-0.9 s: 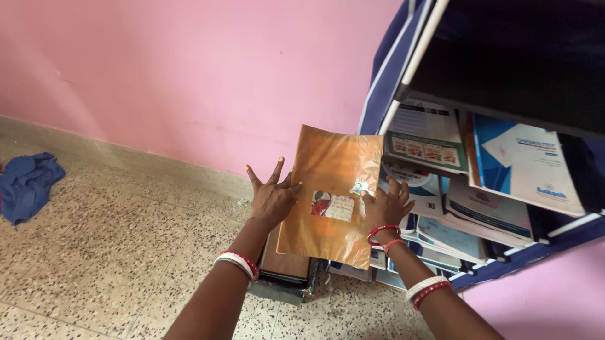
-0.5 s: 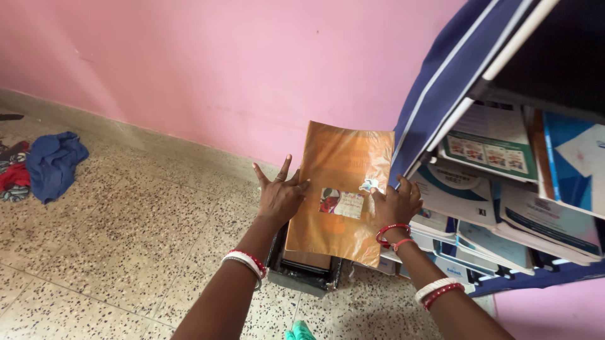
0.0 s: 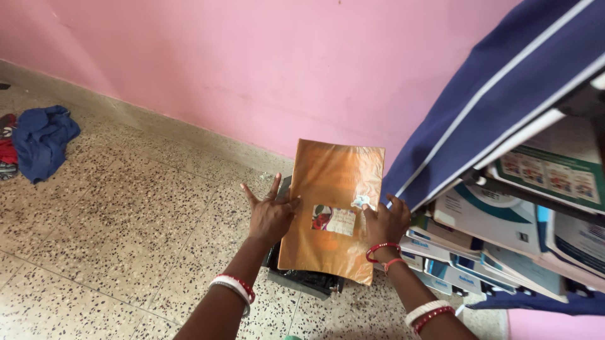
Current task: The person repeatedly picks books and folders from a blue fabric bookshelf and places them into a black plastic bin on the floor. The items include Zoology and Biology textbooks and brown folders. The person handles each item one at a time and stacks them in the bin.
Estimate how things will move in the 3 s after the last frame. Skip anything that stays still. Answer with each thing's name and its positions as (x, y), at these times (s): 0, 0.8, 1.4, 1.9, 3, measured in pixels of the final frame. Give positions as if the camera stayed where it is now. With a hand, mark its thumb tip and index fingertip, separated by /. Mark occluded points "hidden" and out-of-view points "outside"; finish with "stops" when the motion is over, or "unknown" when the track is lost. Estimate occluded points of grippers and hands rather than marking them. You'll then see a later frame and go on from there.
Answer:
brown plastic-covered notebook with label: (333, 210) (329, 215) (335, 221) (331, 225) (331, 225)
left hand: (293, 211)/(300, 202) (299, 219)/(305, 210) (308, 225)/(315, 218) (318, 229)/(318, 215) (328, 237)/(326, 215)
right hand: (366, 208)/(376, 208) (354, 217)/(361, 217) (355, 225)/(362, 225) (351, 233)/(363, 228) (348, 230)/(360, 216)

